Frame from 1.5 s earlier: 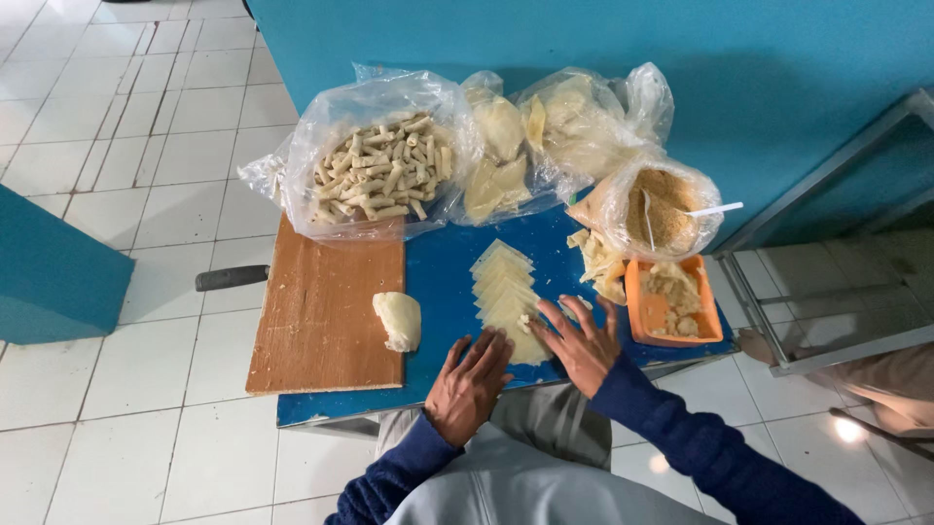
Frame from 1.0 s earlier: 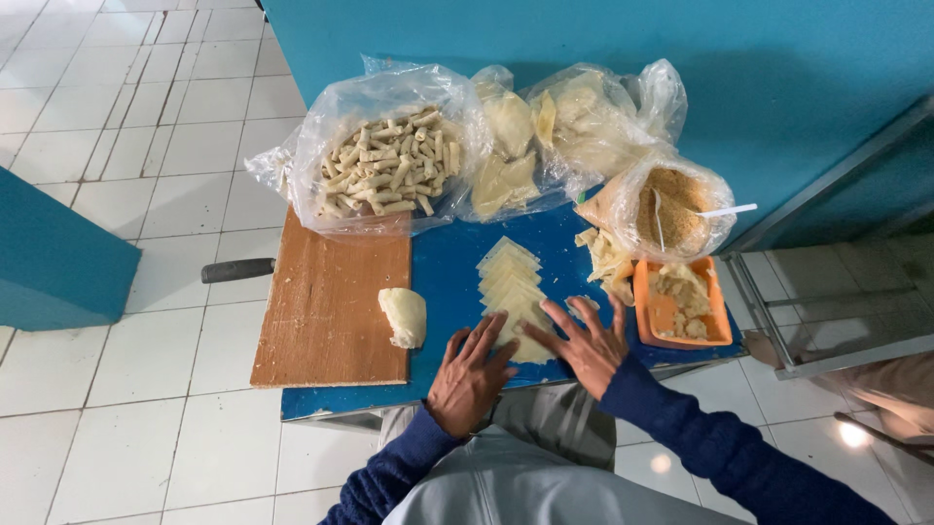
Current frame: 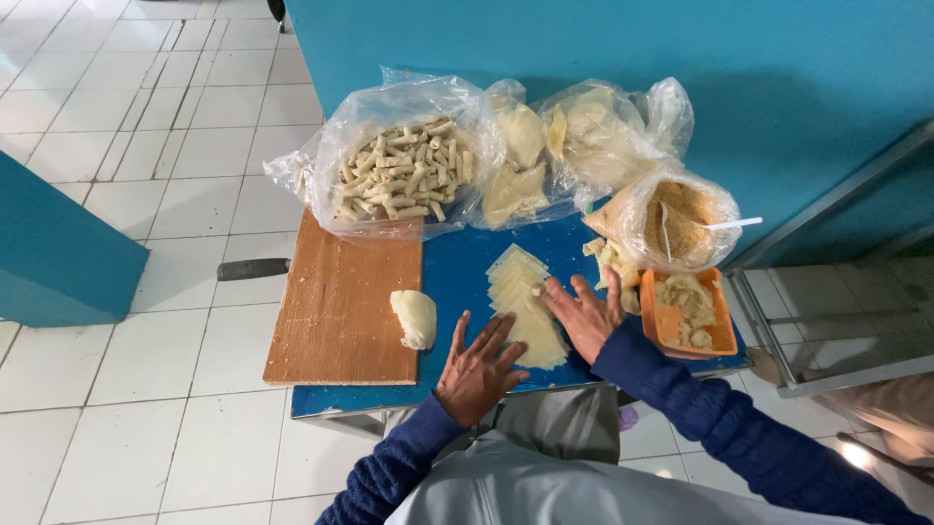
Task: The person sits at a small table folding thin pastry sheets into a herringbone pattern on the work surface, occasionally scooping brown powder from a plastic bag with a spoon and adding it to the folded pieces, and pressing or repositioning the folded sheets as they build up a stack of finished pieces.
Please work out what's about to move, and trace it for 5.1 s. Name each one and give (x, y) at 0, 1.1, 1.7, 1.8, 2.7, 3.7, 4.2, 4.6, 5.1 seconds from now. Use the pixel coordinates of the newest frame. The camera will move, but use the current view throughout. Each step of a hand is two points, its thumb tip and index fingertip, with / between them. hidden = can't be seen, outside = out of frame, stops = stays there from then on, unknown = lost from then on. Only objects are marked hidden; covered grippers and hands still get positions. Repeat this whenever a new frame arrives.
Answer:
left hand: (524, 376)/(521, 348) (525, 342)/(507, 304) (529, 333)/(508, 302) (529, 334)/(509, 305) (530, 331)/(508, 303) (519, 324)/(500, 298) (513, 324)/(497, 302) stops
right hand: (574, 309)/(544, 290) (567, 281)/(523, 258) (562, 296)/(520, 270) (554, 293)/(517, 268) (544, 274)/(505, 245) (675, 352)/(668, 338) (723, 232)/(718, 224) (656, 233)/(664, 222) (676, 252)/(672, 245)

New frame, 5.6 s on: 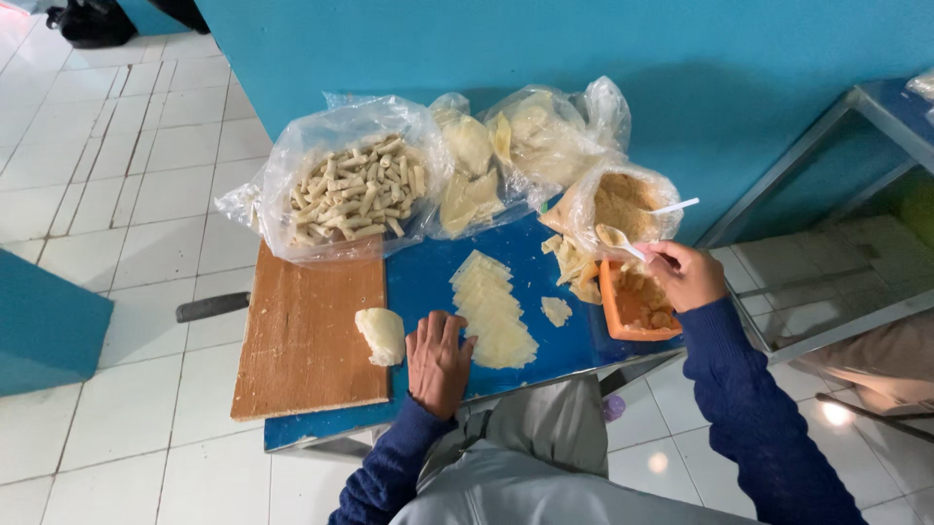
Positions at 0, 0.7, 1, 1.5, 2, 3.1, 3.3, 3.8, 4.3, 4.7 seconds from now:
white plastic spoon: (626, 245) (527, 348) (538, 342) (647, 203) stops
left hand: (471, 342)/(463, 325) (486, 361)/(476, 358) (481, 355)/(475, 356) (484, 357)/(481, 352) (484, 360)/(479, 347) (501, 353)/(499, 350) (497, 343)/(494, 340) (498, 350)/(499, 345) (501, 336)/(495, 338) (499, 347)/(497, 334)
right hand: (647, 254)/(640, 244) (558, 362)/(544, 348) (574, 357)/(560, 344) (606, 260)/(600, 250) (540, 345)/(544, 339) (520, 336)/(526, 328) (519, 338)/(518, 331) (511, 353)/(516, 344) (514, 345)/(514, 330) (521, 341)/(515, 326)

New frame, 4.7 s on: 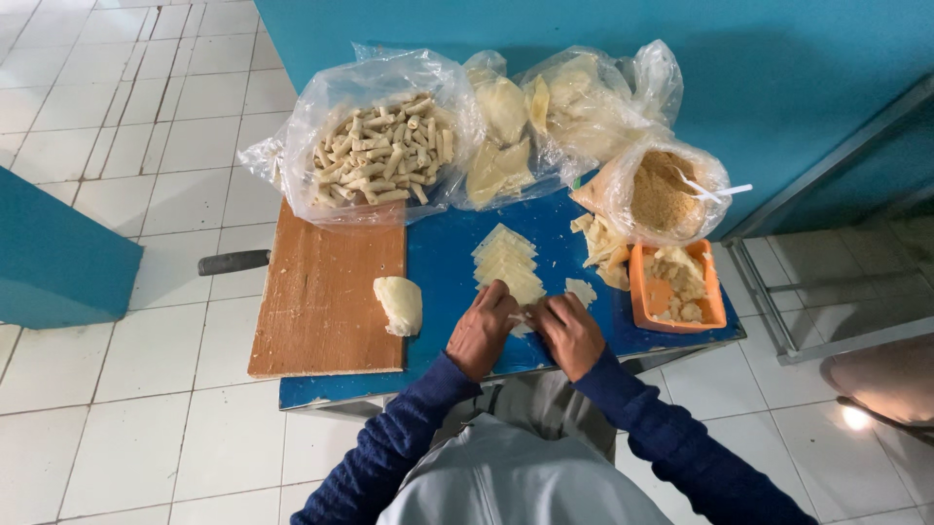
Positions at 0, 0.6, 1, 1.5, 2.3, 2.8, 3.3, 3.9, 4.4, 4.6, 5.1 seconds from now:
white plastic spoon: (696, 187) (696, 187) (696, 187) (696, 187) (679, 181) (671, 178) (671, 199) (673, 205) (654, 225) (663, 220) (548, 297)
thin pastry sheet: (522, 314) (534, 286) (527, 275) hidden hidden hidden hidden hidden hidden hidden hidden
left hand: (516, 324)/(514, 311) (517, 359)/(521, 322) (530, 357)/(529, 320) (531, 356)/(529, 319) (520, 355)/(524, 322) (516, 354)/(523, 322) (514, 353)/(518, 322) (514, 353)/(519, 323) (511, 351)/(517, 324) (506, 343)/(511, 325) (496, 325)/(481, 317)
right hand: (539, 319)/(533, 304) (550, 289)/(518, 257) (530, 273)/(515, 234) (587, 125)/(573, 116) (704, 190)/(710, 189) (697, 176)/(708, 183) (682, 202)/(683, 203) (691, 222)/(688, 208) (672, 236)/(666, 227) (683, 231)/(677, 221) (576, 304)/(568, 296)

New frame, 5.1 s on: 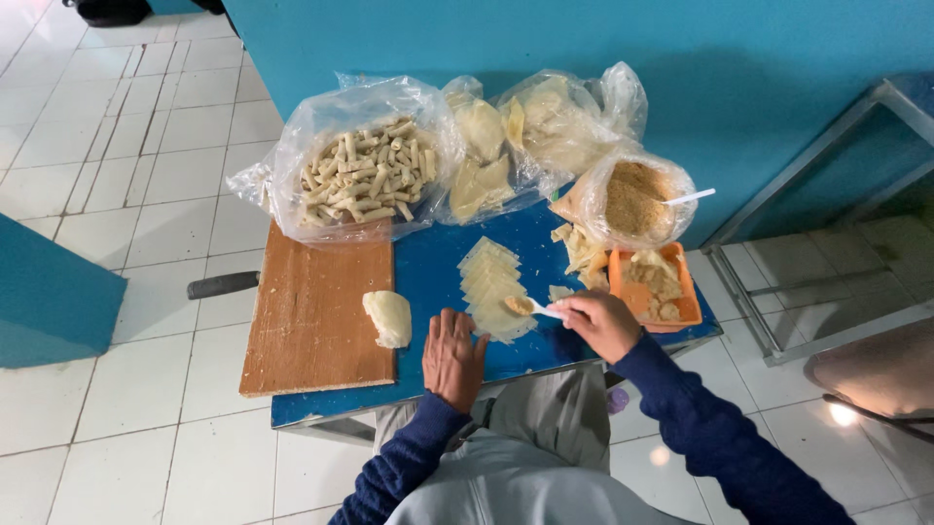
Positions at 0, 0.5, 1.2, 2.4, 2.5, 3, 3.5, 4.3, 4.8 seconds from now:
white plastic spoon: (536, 308) (524, 325) (655, 200) stops
thin pastry sheet: (509, 324) (509, 324) (509, 324) (511, 323) (513, 321) (507, 326) (507, 312) (508, 312) (503, 292)
left hand: (486, 337)/(471, 330) (485, 333)/(479, 335) (502, 348)/(496, 320) (497, 337)/(497, 317) (496, 336)/(496, 317) (498, 337)/(507, 329) (497, 316)/(500, 312) (499, 314)/(496, 312) (504, 350)/(503, 321)
right hand: (563, 313)/(555, 306) (558, 330)/(542, 319) (660, 224)/(656, 203) (537, 322)/(541, 313) (538, 321)/(535, 312) (522, 327)/(521, 314) (515, 313)/(517, 308) (521, 320)/(512, 306) (530, 294)/(501, 268)

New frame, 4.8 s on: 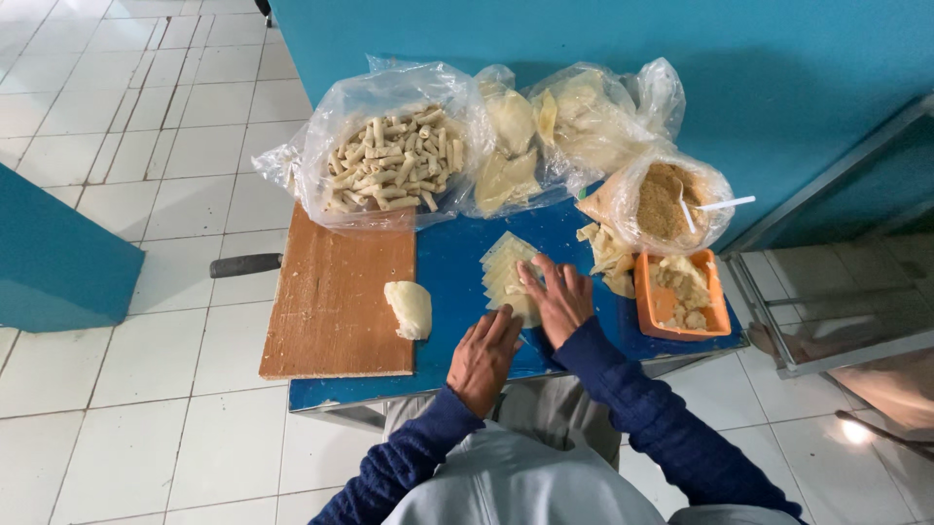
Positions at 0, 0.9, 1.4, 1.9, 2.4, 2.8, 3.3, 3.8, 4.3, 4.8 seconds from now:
white plastic spoon: (686, 210) (686, 204) (686, 202) (664, 230) (587, 265) (547, 310) (550, 313) (669, 210) (650, 220) (650, 220)
left hand: (518, 346)/(519, 318) (522, 346)/(522, 318) (518, 346)/(519, 318) (513, 345)/(516, 319) (492, 323)/(479, 309) (497, 321)/(485, 314) (496, 318)/(488, 313) (492, 314)/(490, 311) (498, 313)/(497, 310) (515, 315)/(508, 300)
right hand: (546, 291)/(520, 263) (647, 161)/(638, 158) (701, 224)/(704, 212) (691, 253)/(689, 239) (633, 293)/(620, 278) (585, 318)/(581, 313) (595, 325)/(584, 310) (679, 231)/(681, 214) (549, 310)/(556, 305) (541, 319)/(535, 307)

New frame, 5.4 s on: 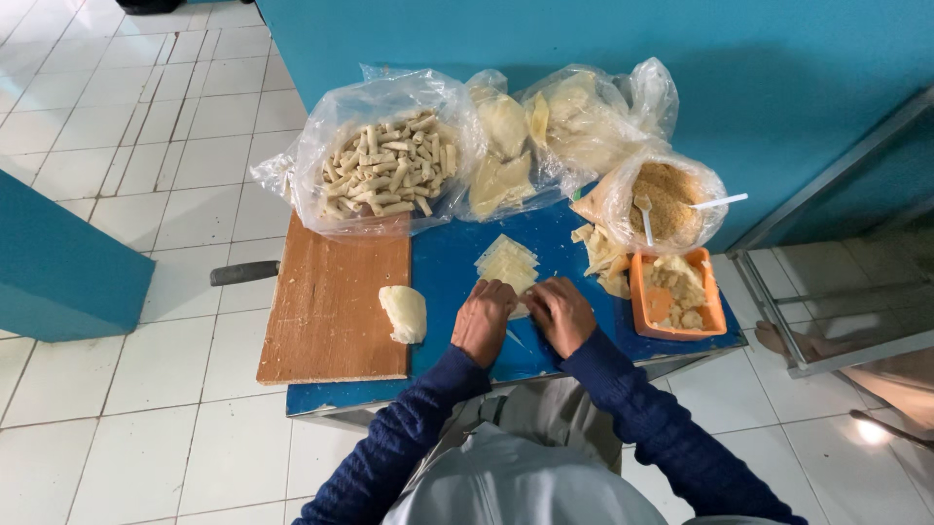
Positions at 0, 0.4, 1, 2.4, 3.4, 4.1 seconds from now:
white plastic spoon: (647, 220) (647, 220) (647, 220) (647, 220) (670, 228) (663, 237)
thin pastry sheet: (520, 302) (518, 311) (515, 306) (519, 152) hidden hidden
left hand: (510, 305)/(511, 304) (513, 318)/(513, 310) (511, 301)/(510, 303) (520, 339)/(523, 312) (510, 339)/(514, 312) (503, 322)/(511, 305)
right hand: (529, 303)/(531, 296) (524, 312)/(528, 306) (525, 310)/(526, 301) (546, 153)/(526, 143) (696, 254)/(694, 244) (698, 254)/(699, 250)

